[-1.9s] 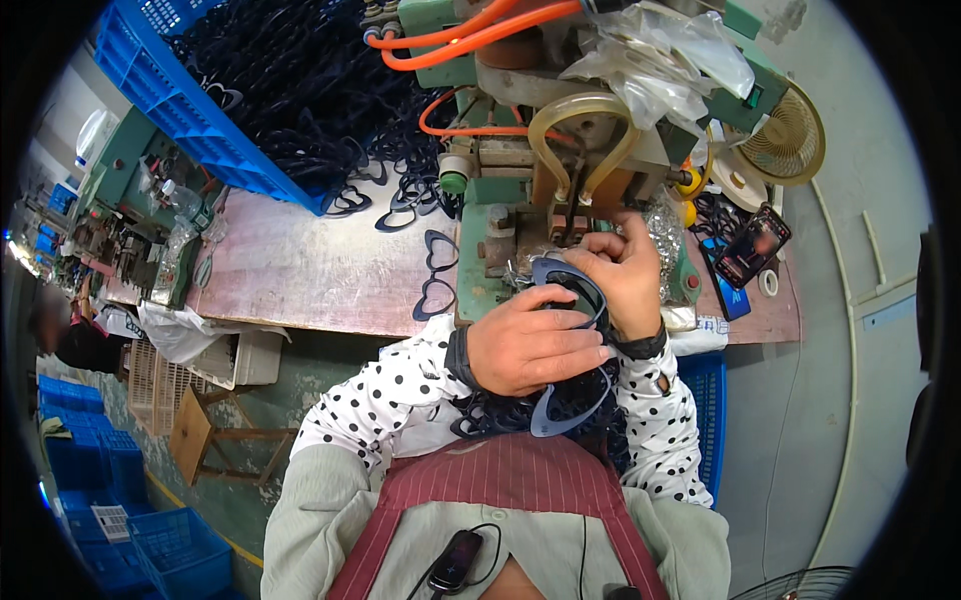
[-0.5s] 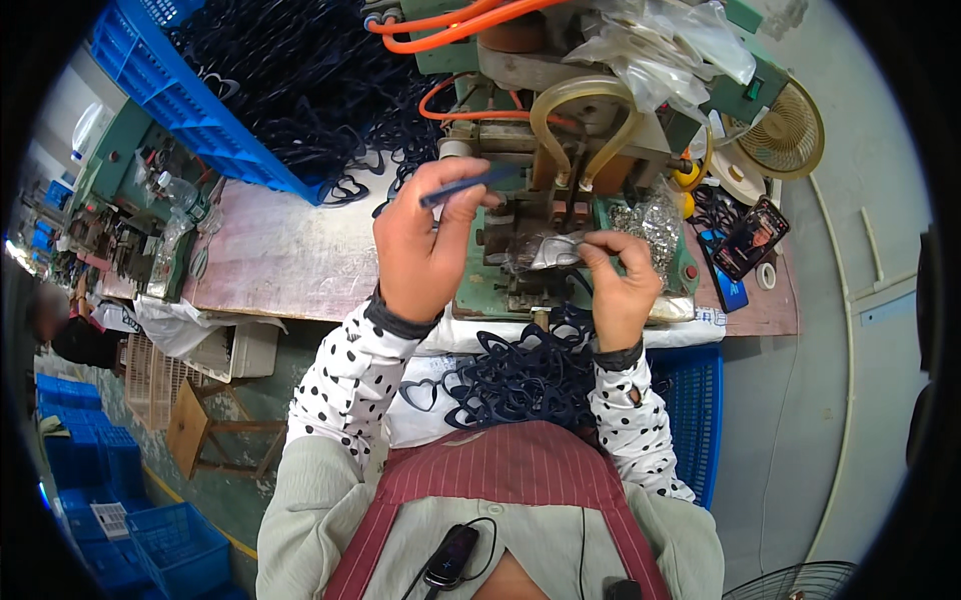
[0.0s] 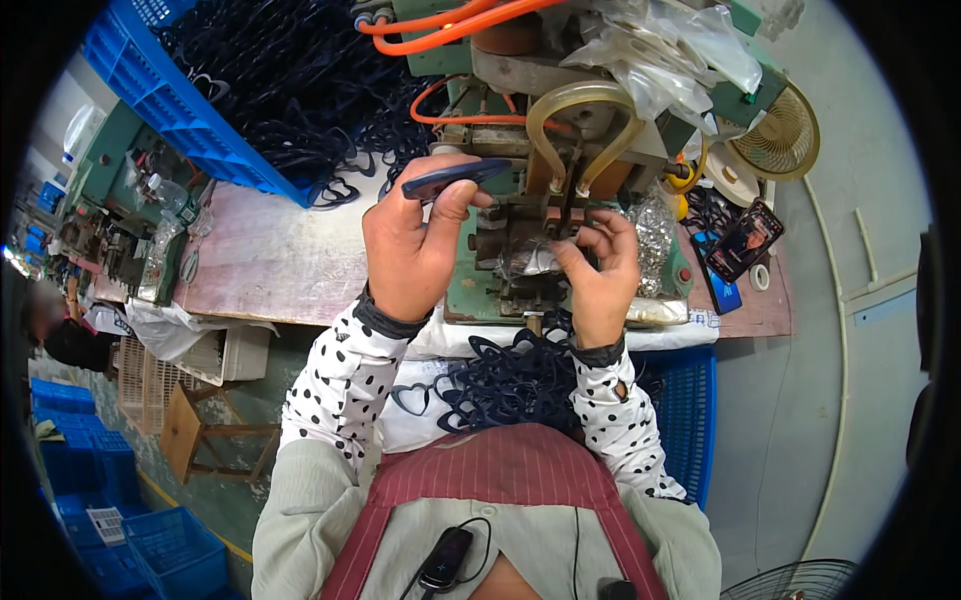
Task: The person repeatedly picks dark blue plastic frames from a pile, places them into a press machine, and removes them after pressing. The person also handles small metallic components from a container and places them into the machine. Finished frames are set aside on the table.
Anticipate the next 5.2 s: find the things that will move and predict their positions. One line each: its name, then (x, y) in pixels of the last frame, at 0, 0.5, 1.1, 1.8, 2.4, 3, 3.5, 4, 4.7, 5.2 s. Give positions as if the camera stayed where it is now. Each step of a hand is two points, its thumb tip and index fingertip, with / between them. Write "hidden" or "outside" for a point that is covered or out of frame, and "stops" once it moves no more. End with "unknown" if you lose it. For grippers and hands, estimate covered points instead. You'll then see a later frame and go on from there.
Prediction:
dark blue heart-shaped glasses frame: (455, 178) (458, 174) (451, 172) (453, 182) (440, 161) (537, 343) (559, 328) stops
dark blue heart-shaped glasses frame: (419, 267) (419, 267) (419, 267) (419, 267) (419, 267) (419, 267) (419, 267) (419, 267) (404, 286) (412, 247)
left hand: (467, 183)/(472, 166) (473, 184)/(475, 173) (473, 185)/(479, 166) (461, 188)/(463, 167) (457, 178)/(463, 161) (550, 346)/(576, 324) (568, 344)/(595, 324) (479, 324)/(488, 300) (377, 331)/(384, 321) (408, 236)/(413, 243)
right hand: (556, 242)/(586, 212) (574, 243)/(583, 224) (641, 257)/(646, 251) (558, 249)/(577, 225) (547, 240)/(577, 214) (560, 239)/(587, 208) (662, 264)/(671, 252) (650, 259)/(655, 260) (662, 264)/(666, 257) (574, 261)/(577, 237)

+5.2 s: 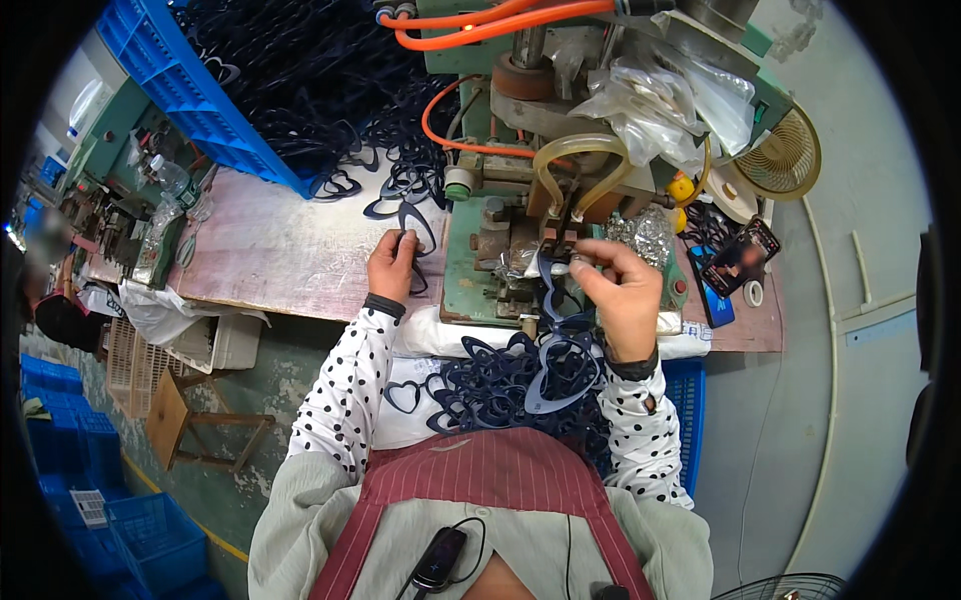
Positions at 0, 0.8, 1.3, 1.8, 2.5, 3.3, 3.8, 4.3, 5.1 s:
dark blue heart-shaped glasses frame: (413, 244) (484, 225) (563, 332) stops
heap of dark blue glasses frames: (514, 390) (514, 390) (514, 390) (514, 390) (514, 390) (514, 390) (578, 415) hidden hidden
loose bunch of dark blue glasses frames: hidden hidden hidden hidden (417, 84) (382, 218) (370, 207) stops
left hand: (410, 233)/(414, 241) (485, 229)/(489, 201) (559, 351)/(587, 331) (555, 362)/(580, 331) (458, 100)/(461, 87) (405, 244)/(402, 213) (543, 415)/(540, 376) (447, 341)/(447, 334) (378, 282)/(384, 274)
right hand: (576, 268)/(580, 245) (557, 248)/(593, 213) (660, 266)/(672, 253) (643, 271)/(649, 272) (651, 280)/(657, 277) (644, 263)/(649, 265) (637, 253)/(642, 254) (646, 258)/(650, 255) (649, 266)/(653, 260)

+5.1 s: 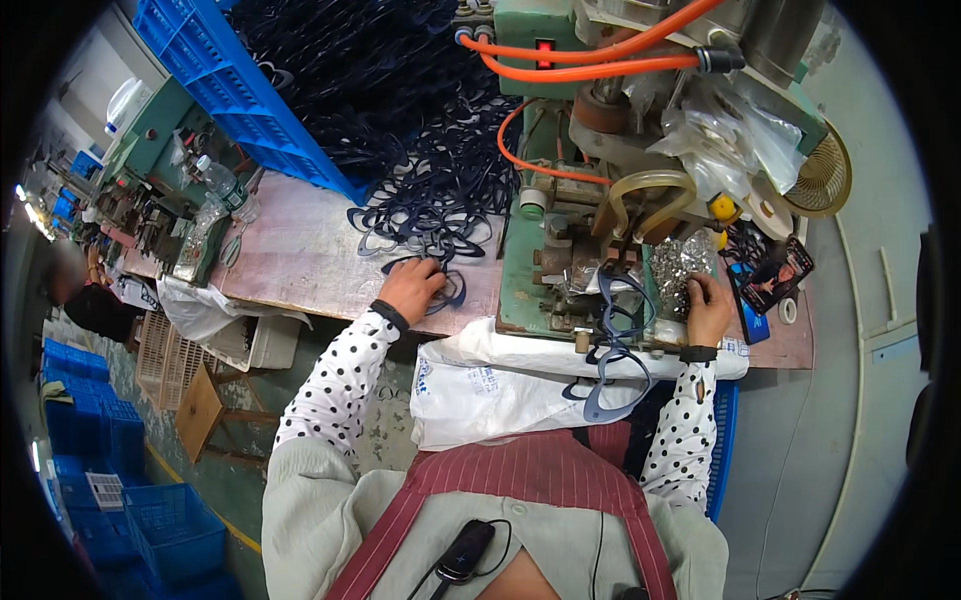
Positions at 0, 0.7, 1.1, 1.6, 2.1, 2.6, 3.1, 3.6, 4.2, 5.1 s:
dark blue heart-shaped glasses frame: (428, 280) (527, 259) (532, 287) (616, 345) (614, 345) (614, 345) (614, 345) (614, 345) hidden hidden
dark blue heart-shaped glasses frame: hidden hidden hidden hidden hidden hidden (398, 241) (427, 210) (598, 327) (619, 344)
left hand: (432, 291)/(438, 283) (543, 248)/(546, 222) (561, 270)/(573, 235) (611, 364)/(639, 349) (608, 362)/(639, 345) (444, 208)/(422, 211) (442, 225)/(427, 232) (437, 212)/(432, 206) (590, 343)/(613, 324) (600, 364)/(627, 346)
right hand: (693, 282)/(696, 276) (619, 272)/(640, 245) (612, 267)/(644, 237) (708, 285)/(718, 274) (676, 285)/(682, 288) (684, 282)/(686, 278) (674, 275)/(676, 268) (620, 273)/(638, 247) (612, 268)/(644, 236) (689, 282)/(692, 284)

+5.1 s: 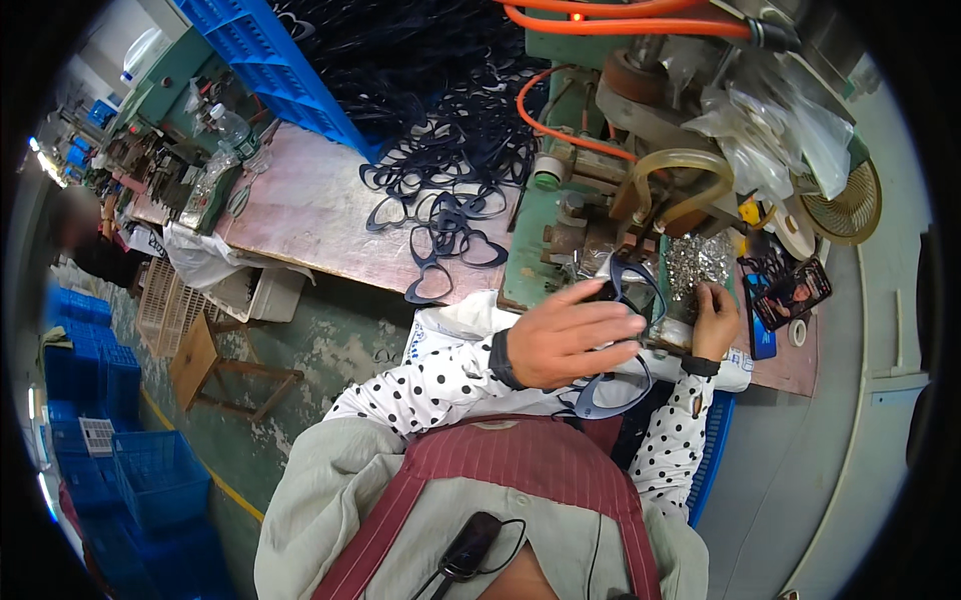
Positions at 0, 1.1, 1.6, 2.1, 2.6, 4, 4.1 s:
dark blue heart-shaped glasses frame: hidden (524, 262) (551, 270) (534, 267) (613, 338) stops
left hand: (599, 356)/(631, 341) (527, 248)/(533, 233) (569, 239)/(577, 218) (582, 255)/(590, 232) (613, 354)/(641, 338) (463, 193)/(468, 196) (467, 189)/(473, 190)
right hand: (702, 285)/(705, 287) (677, 279)/(682, 262) (640, 269)/(661, 235) (625, 255)/(677, 219) (703, 299)/(718, 289) (684, 273)/(687, 263) (680, 275)/(683, 262)

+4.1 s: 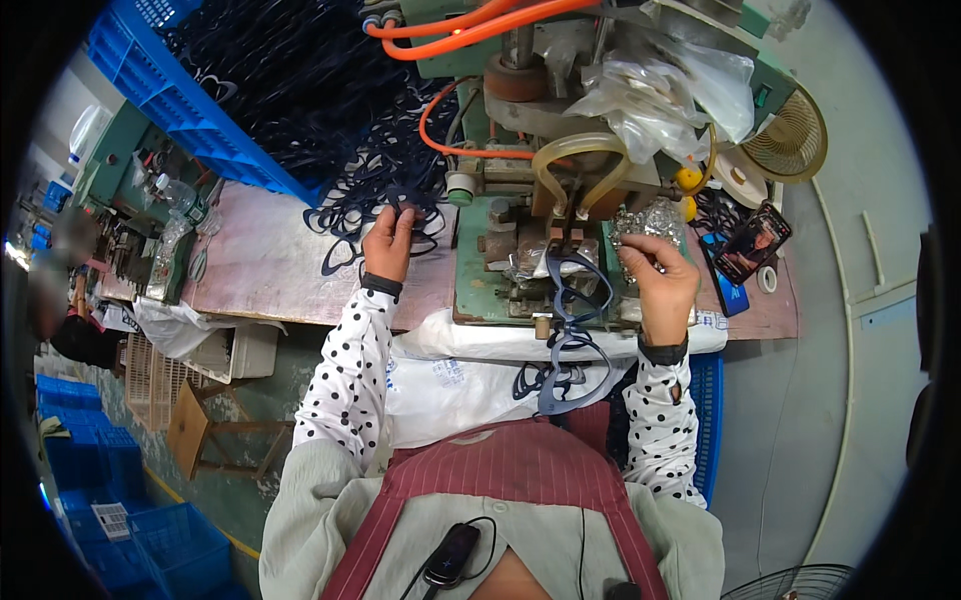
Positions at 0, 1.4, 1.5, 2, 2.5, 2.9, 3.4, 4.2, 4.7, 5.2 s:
dark blue heart-shaped glasses frame: (399, 204) (574, 336) (578, 330) (579, 330) (579, 330) (579, 330) (579, 330) hidden hidden hidden
dark blue heart-shaped glasses frame: hidden hidden hidden hidden hidden hidden (384, 211) (573, 334) stops
loose bunch of dark blue glasses frames: (375, 202) (375, 202) (375, 202) (375, 202) (370, 188) (368, 206) (362, 223) stops
left hand: (405, 215)/(412, 215) (565, 352)/(594, 337) (572, 348)/(600, 332) (566, 345)/(595, 332) (454, 161)/(450, 145) (432, 181)/(424, 171) (400, 207)/(397, 201) (565, 346)/(597, 332) (564, 350)/(593, 333) (431, 255)/(438, 251)
right hand: (627, 254)/(628, 240) (662, 231)/(679, 207) (679, 244)/(690, 229) (642, 267)/(651, 264) (663, 257)/(665, 256) (666, 258)/(665, 255) (602, 253)/(612, 228) (665, 249)/(681, 235) (647, 261)/(652, 260) (660, 261)/(665, 256)

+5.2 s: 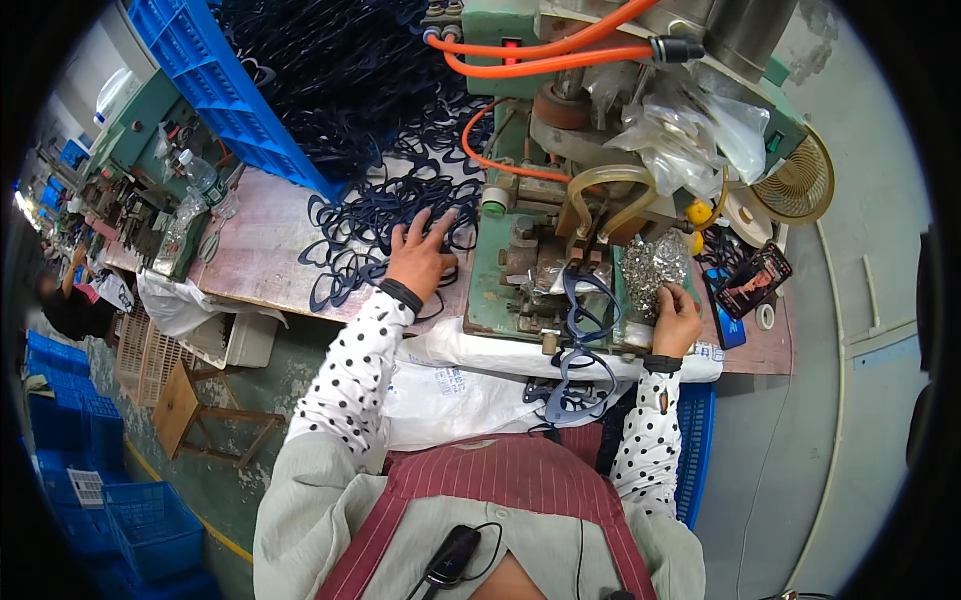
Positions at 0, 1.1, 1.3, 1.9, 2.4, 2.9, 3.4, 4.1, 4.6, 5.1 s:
dark blue heart-shaped glasses frame: hidden (444, 227) (505, 308) (582, 348) (583, 347) (583, 347) (583, 347) hidden hidden hidden
dark blue heart-shaped glasses frame: hidden hidden hidden hidden hidden (418, 258) (469, 247) (579, 353) stops
left hand: (447, 264)/(453, 261) (449, 238)/(447, 236) (519, 313)/(535, 291) (581, 365)/(606, 344) (484, 306)/(494, 298) (417, 284)/(423, 277) (469, 252)/(467, 248) (574, 363)/(601, 349) (573, 363)/(601, 347) (401, 334)/(409, 319)
right hand: (665, 290)/(669, 286) (586, 271)/(611, 243) (583, 268)/(618, 239) (653, 301)/(666, 294) (663, 291)/(666, 288) (660, 291)/(664, 283) (598, 284)/(621, 257) (638, 265)/(663, 241) (648, 295)/(655, 294) (664, 292)/(667, 286)

